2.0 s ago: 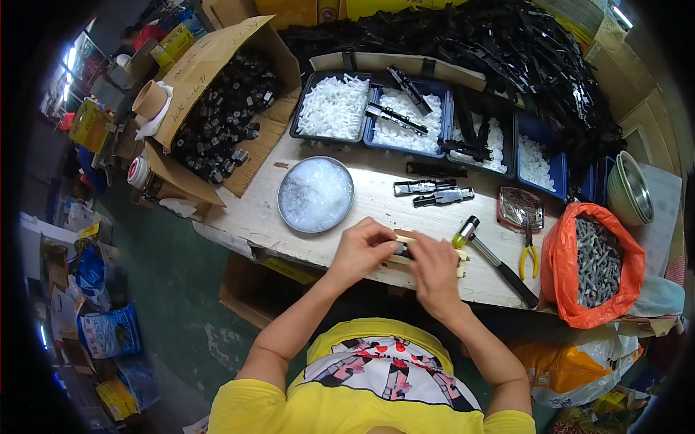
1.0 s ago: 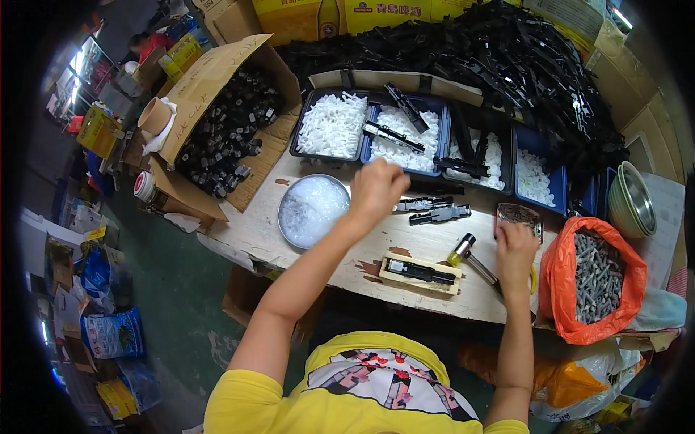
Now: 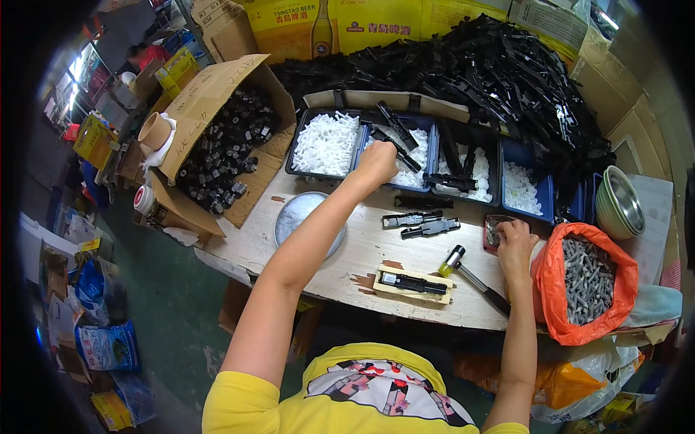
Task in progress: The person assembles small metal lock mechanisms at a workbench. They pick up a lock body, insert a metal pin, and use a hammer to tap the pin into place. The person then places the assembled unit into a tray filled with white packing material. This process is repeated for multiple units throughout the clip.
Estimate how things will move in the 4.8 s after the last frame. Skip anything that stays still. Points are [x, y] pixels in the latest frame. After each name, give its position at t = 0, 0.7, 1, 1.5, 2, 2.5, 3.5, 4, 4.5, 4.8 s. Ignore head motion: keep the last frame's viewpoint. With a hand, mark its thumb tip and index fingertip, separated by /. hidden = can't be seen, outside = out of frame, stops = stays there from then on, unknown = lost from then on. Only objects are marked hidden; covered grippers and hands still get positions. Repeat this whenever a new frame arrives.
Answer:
small white plastic piece: hidden [418, 257] [418, 264] [414, 266] [414, 267] [414, 264] [400, 280] hidden hidden hidden
left hand: [390, 166]/[389, 163] [413, 263]/[413, 266] [414, 270]/[415, 273] [410, 273]/[411, 273] [412, 275]/[412, 276] [408, 271]/[416, 257] [393, 281]/[402, 268] [400, 282]/[402, 271] [468, 197]/[470, 197] [472, 195]/[478, 194]
right hand: [503, 235]/[499, 230] [436, 257]/[434, 255] [433, 262]/[429, 259] [434, 266]/[423, 259] [432, 268]/[421, 261] [424, 271]/[426, 262] [409, 284]/[409, 280] [415, 284]/[411, 277] [462, 270]/[462, 262] [463, 272]/[463, 264]

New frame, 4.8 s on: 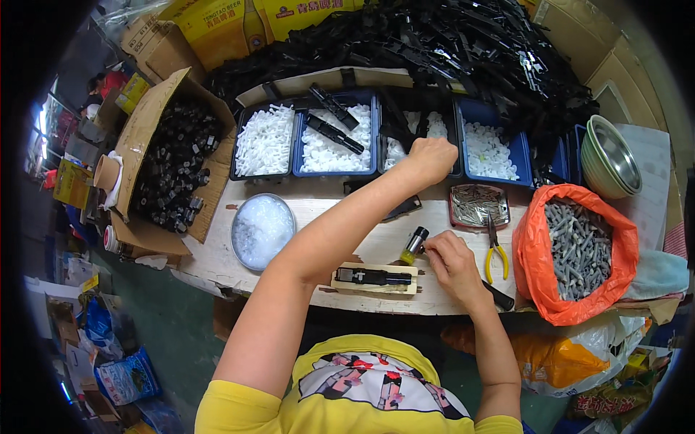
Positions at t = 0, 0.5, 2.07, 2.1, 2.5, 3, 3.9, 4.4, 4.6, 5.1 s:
small white plastic piece: hidden hidden [386, 268] [386, 267] [378, 269] [367, 273] hidden hidden hidden hidden
small white plastic piece: hidden hidden hidden hidden hidden hidden hidden hidden [492, 141] [419, 248]
left hand: [433, 166]/[440, 163] [409, 166]/[421, 169] [380, 279]/[383, 273] [380, 279]/[383, 274] [367, 272]/[372, 268] [367, 287]/[368, 268] [481, 162]/[482, 159] [490, 159]/[494, 146] [493, 151]/[492, 139] [409, 245]/[414, 237]
right hand: [430, 254]/[429, 246] [431, 254]/[430, 247] [392, 264]/[392, 258] [391, 265]/[391, 260] [388, 275]/[385, 267] [384, 282]/[380, 277] [468, 217]/[468, 210] [471, 213]/[470, 208] [478, 213]/[476, 208] [443, 241]/[441, 238]

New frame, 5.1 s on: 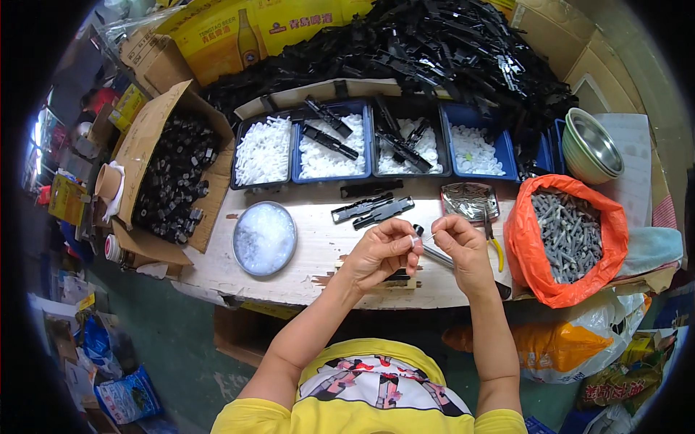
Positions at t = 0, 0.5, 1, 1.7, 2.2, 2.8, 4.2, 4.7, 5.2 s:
white plastic pin: hidden hidden hidden hidden hidden hidden hidden [223, 183] [244, 232]
small white plastic piece: [416, 242] [402, 252] [392, 260] [372, 274] hidden hidden hidden hidden hidden
small metal spring: [433, 233] [409, 246] [394, 257] hidden hidden hidden hidden hidden hidden
left hand: [406, 239]/[410, 232] [397, 256]/[395, 247] [382, 266]/[387, 257] [364, 278]/[364, 271] [371, 280]/[370, 275] [378, 283]/[380, 273] [268, 141]/[264, 147] [229, 190]/[224, 181] [237, 239]/[241, 236]
right hand: [438, 234]/[435, 231] [415, 241]/[412, 239] [398, 254]/[395, 254] [389, 277]/[390, 274] [392, 277]/[388, 273] [573, 253]/[578, 240] [568, 249]/[571, 246] [590, 238]/[587, 234] [553, 233]/[558, 219]

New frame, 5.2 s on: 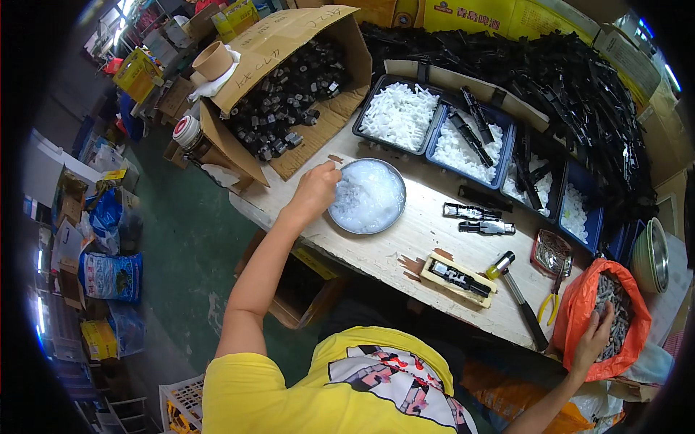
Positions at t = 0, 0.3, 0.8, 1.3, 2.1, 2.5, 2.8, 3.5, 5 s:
black lock cover plate: [486, 227] [486, 227] [486, 227] [486, 227] [486, 227] [486, 227] [486, 227] [486, 227] [520, 242]
gray plastic lever: hidden hidden [545, 289] [466, 263] [476, 289] [481, 290] [475, 288] [471, 287] [470, 288]
white plastic pin: [340, 179] [338, 179] [338, 179] [441, 248] [446, 277] hidden hidden hidden hidden
left hand: [329, 182]/[335, 181] [330, 177]/[333, 175] [330, 180]/[331, 175] [433, 250]/[435, 242] [455, 287]/[467, 275] [454, 288]/[462, 271] [452, 287]/[461, 271] [451, 287]/[453, 285] [454, 287]/[460, 276]
right hand: [598, 314]/[606, 304] [590, 312]/[594, 305] [546, 300]/[549, 292] [469, 271]/[466, 261] [486, 295]/[487, 294] [490, 298]/[493, 299] [485, 294]/[487, 296] [478, 292]/[487, 294] [501, 252]/[509, 245]

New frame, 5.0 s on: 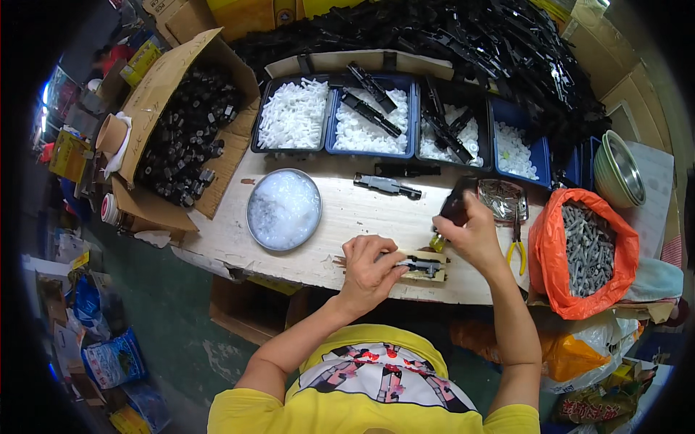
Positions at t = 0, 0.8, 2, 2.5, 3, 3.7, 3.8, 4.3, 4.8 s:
black plastic lock body: [413, 264] [413, 264] [413, 264] [413, 264] [413, 264] [413, 264] [406, 263] [382, 243] [369, 261]
black lock cover plate: [455, 204] [415, 262] [411, 260] [407, 261] [399, 259] [399, 259] [406, 261] [382, 243] [370, 261]
yellow-faced hammer: hidden [477, 259] [457, 278] [455, 282] [436, 257] [451, 252] [468, 253] [473, 266] [473, 266]
yellow-handled pliers: [516, 244] [516, 244] [516, 244] [516, 244] [516, 244] [516, 244] [516, 244] [518, 243] [420, 278]
left hand: [401, 270]/[401, 258] [391, 270]/[401, 257] [386, 274]/[409, 262] [377, 264]/[403, 253] [376, 263]/[385, 228] [371, 273]/[373, 235] [391, 274]/[400, 240] [373, 225]/[377, 198] [385, 265]/[387, 248]
right hand: [439, 220]/[445, 209] [465, 250]/[464, 250] [453, 285]/[459, 273] [450, 285]/[457, 275] [425, 261]/[430, 255] [447, 254]/[449, 238] [466, 256]/[466, 239] [505, 250]/[517, 245] [414, 289]/[423, 278]

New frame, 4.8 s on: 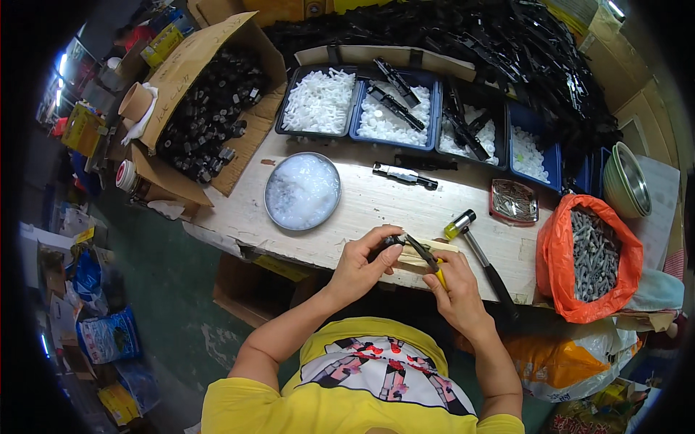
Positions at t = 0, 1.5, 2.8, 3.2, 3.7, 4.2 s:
black plastic lock body: [468, 137] [468, 137] [519, 216] [417, 252] [429, 252] [411, 248]
yellow-handled pliers: [433, 264] [525, 239] [517, 241] stops
small metal-capped black block: hidden hidden [232, 195] [333, 238] [338, 229] [397, 245]
left hand: [399, 250]/[402, 235] [239, 179]/[234, 178] [237, 202]/[235, 193] [332, 242]/[331, 229] [339, 238]/[337, 225] [391, 253]/[398, 238]
right hand: [425, 278]/[434, 268] [520, 239]/[527, 243] [520, 225]/[521, 213] [436, 263]/[430, 254] [395, 265]/[392, 242] [412, 250]/[410, 239]

